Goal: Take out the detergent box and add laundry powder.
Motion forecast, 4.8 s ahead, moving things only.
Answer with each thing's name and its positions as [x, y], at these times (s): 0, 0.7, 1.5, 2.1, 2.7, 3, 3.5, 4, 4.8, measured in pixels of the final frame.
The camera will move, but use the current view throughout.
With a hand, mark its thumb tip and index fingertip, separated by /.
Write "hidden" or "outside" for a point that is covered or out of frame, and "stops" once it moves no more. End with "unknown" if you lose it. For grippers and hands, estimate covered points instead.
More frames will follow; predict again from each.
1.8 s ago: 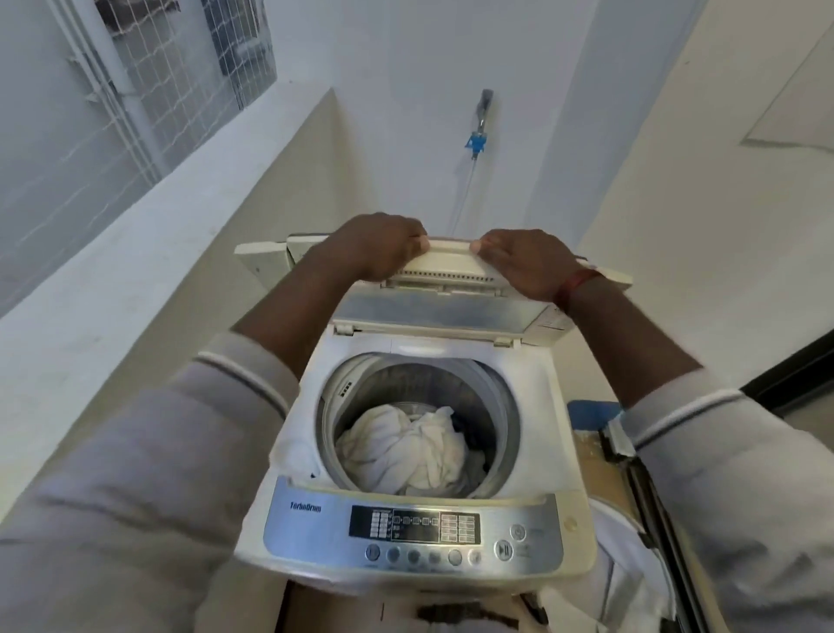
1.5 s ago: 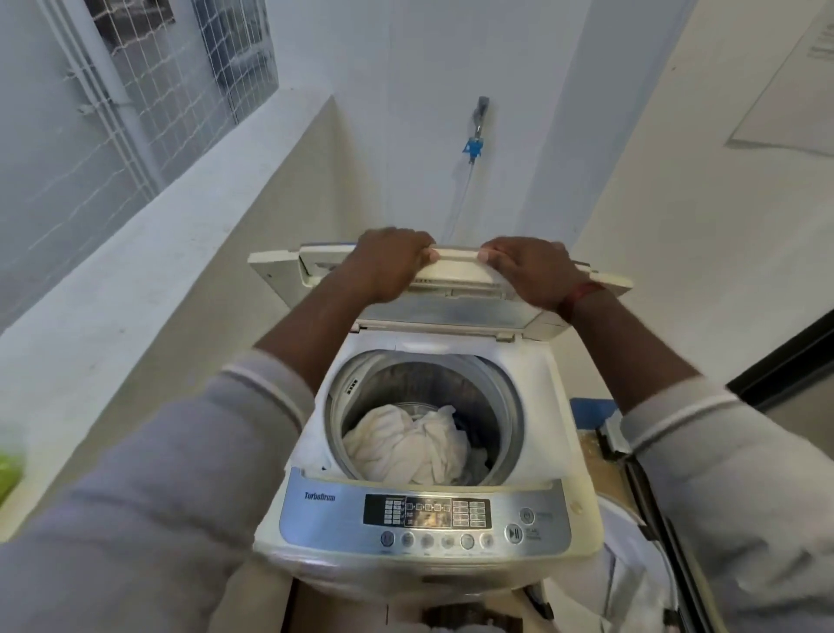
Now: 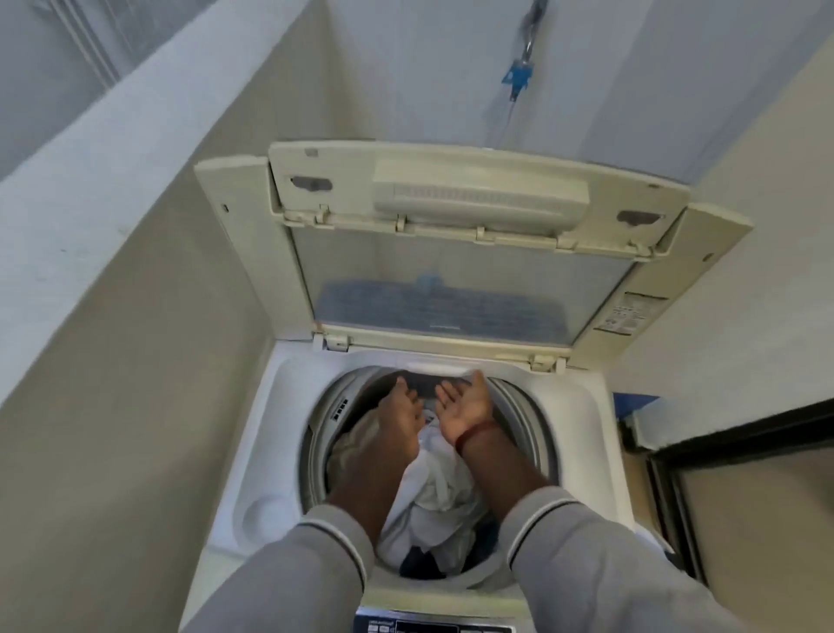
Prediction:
white plastic detergent box: [437, 369] [442, 367] [438, 393] [293, 512] outside outside hidden hidden hidden
left hand: [405, 379]/[425, 384] [410, 351]/[436, 367] [406, 376]/[427, 398] [252, 551]/[277, 537] outside outside unknown
right hand: [471, 367]/[446, 374] [475, 358]/[439, 360] [464, 375]/[437, 385] [349, 463]/[341, 462] outside outside unknown

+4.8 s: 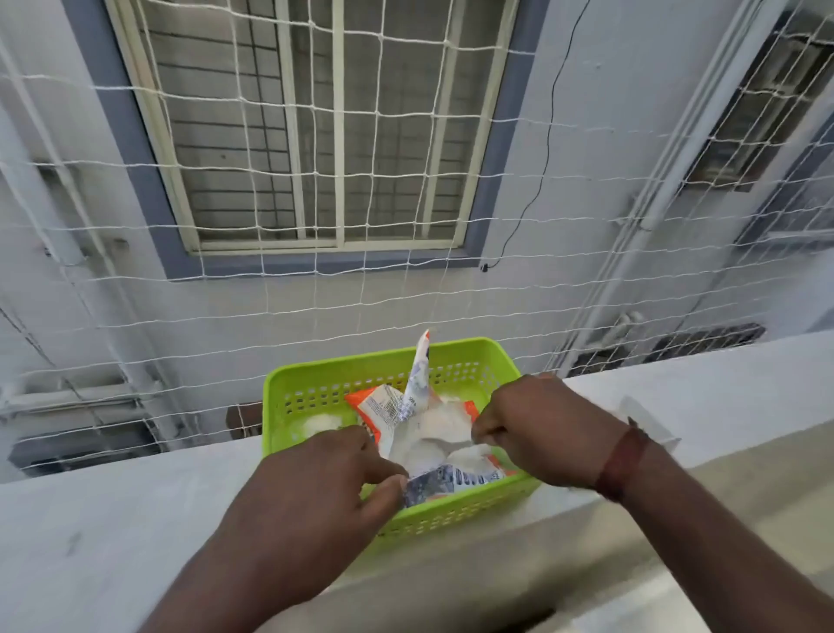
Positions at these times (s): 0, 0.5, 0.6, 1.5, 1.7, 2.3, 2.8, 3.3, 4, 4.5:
small metal spoon: [450, 446] [486, 429] [524, 416] [632, 442] [630, 444] [658, 440] [656, 438] [686, 429] [671, 435] [647, 414]
left hand: [410, 470]/[418, 462] [413, 474]/[420, 470] [416, 474]/[424, 464] [416, 463]/[423, 469] [413, 462]/[421, 466] [411, 463]/[423, 463] [411, 464]/[423, 464] [410, 461]/[422, 462] [412, 453]/[422, 463] [414, 459]/[433, 451]
right hand: [492, 426]/[483, 439] [531, 415]/[514, 427] [571, 412]/[554, 424] [683, 461]/[655, 456] [680, 464]/[652, 457] [718, 464]/[689, 454] [714, 464]/[687, 449] [751, 461]/[726, 444] [750, 476]/[721, 449] [701, 441]/[677, 429]

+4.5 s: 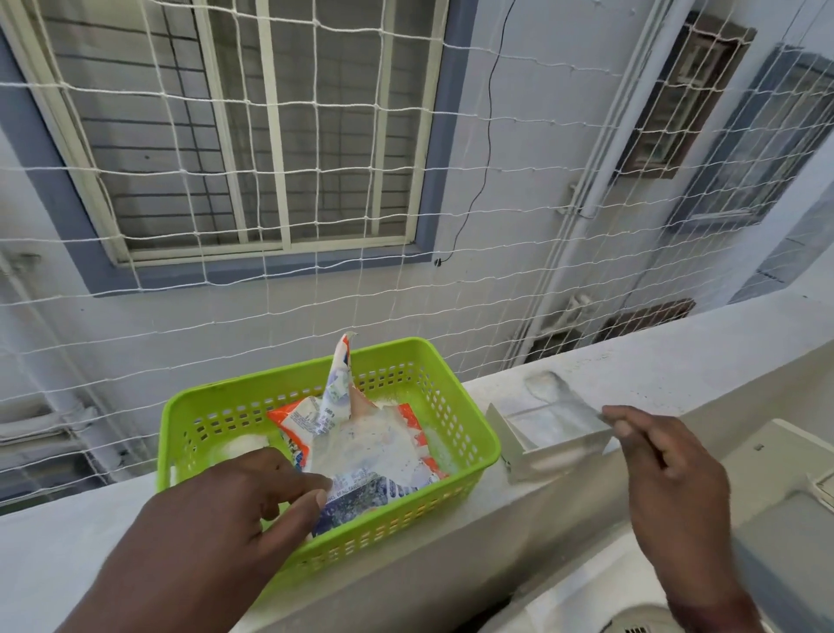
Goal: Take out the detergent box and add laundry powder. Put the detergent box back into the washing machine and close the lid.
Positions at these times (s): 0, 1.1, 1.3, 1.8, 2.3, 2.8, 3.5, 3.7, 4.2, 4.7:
white plastic detergent box: [549, 432] [549, 432] [569, 445] [618, 480] outside outside outside outside outside outside
small metal spoon: [573, 401] [408, 457] [408, 457] [408, 457] hidden hidden hidden hidden hidden hidden
left hand: [324, 481]/[349, 468] [359, 501]/[364, 460] [552, 611]/[554, 588] [584, 575]/[534, 484] outside outside outside outside outside outside
right hand: [620, 423]/[598, 414] [595, 414]/[611, 417] [590, 417]/[596, 447] [630, 477]/[634, 472] outside outside outside outside outside outside

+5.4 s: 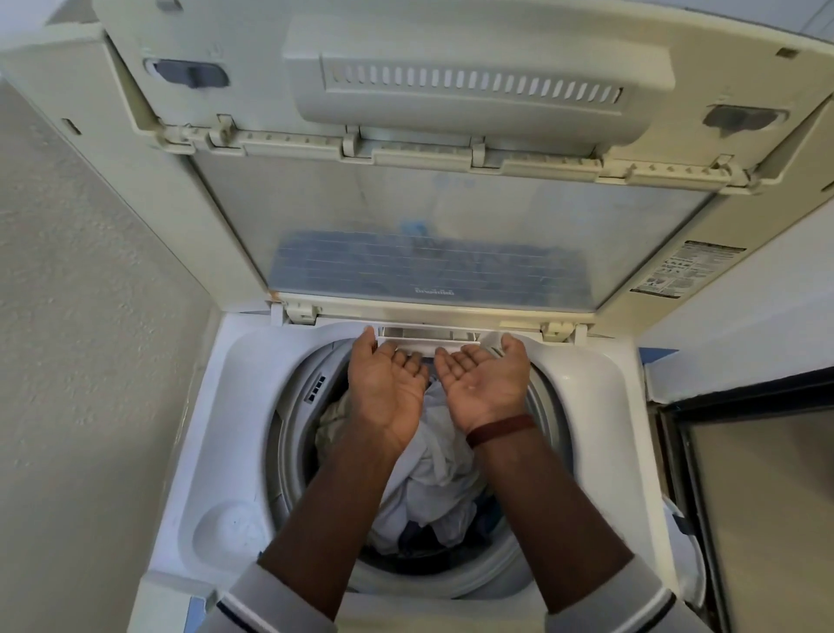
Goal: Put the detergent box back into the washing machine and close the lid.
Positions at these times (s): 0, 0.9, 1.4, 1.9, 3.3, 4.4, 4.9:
cream and blue washing machine lid with window: [443, 196] [443, 196] [443, 196] [443, 196] [445, 232] hidden hidden
left hand: [379, 328]/[402, 340] [407, 512]/[385, 441] [405, 505]/[371, 418] outside outside/[414, 28] unknown
right hand: [496, 334]/[458, 345] [450, 499]/[488, 429] [462, 500]/[507, 411] outside [508, 10]/[550, 36] unknown

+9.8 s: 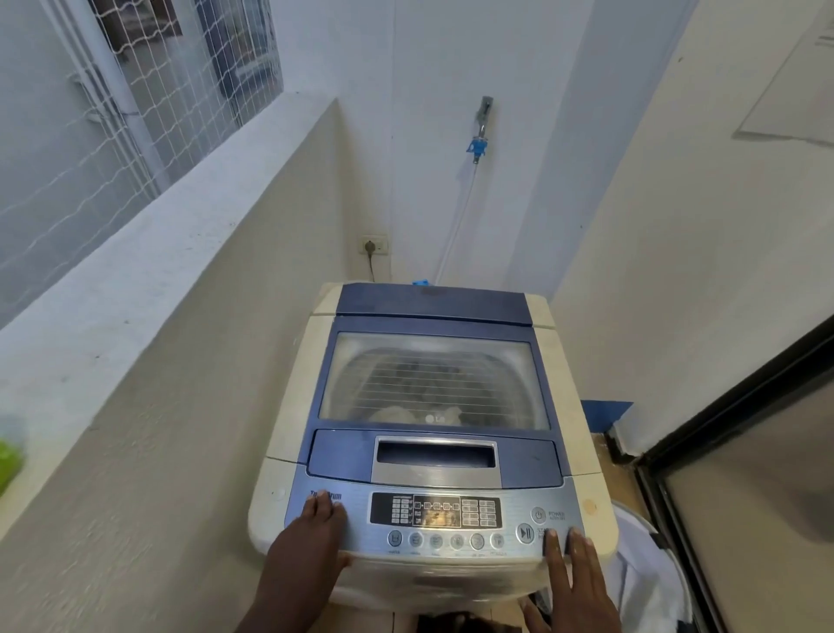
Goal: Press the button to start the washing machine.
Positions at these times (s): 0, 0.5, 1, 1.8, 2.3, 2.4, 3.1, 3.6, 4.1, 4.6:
left hand: [356, 557]/[343, 503] [351, 553]/[341, 512] [350, 551]/[344, 512] [354, 550]/[346, 513] [354, 548]/[347, 508] [354, 550]/[347, 505] [348, 547]/[343, 514] [349, 551]/[342, 515] [348, 551]/[342, 513] [347, 551]/[342, 524]
right hand: [520, 575]/[549, 528] [513, 620]/[542, 533] [502, 583]/[536, 509] [512, 576]/[539, 505] [542, 562]/[553, 499] [545, 558]/[560, 500] [526, 571]/[534, 504] [548, 560]/[538, 511] [533, 571]/[546, 502] [541, 592]/[533, 507]

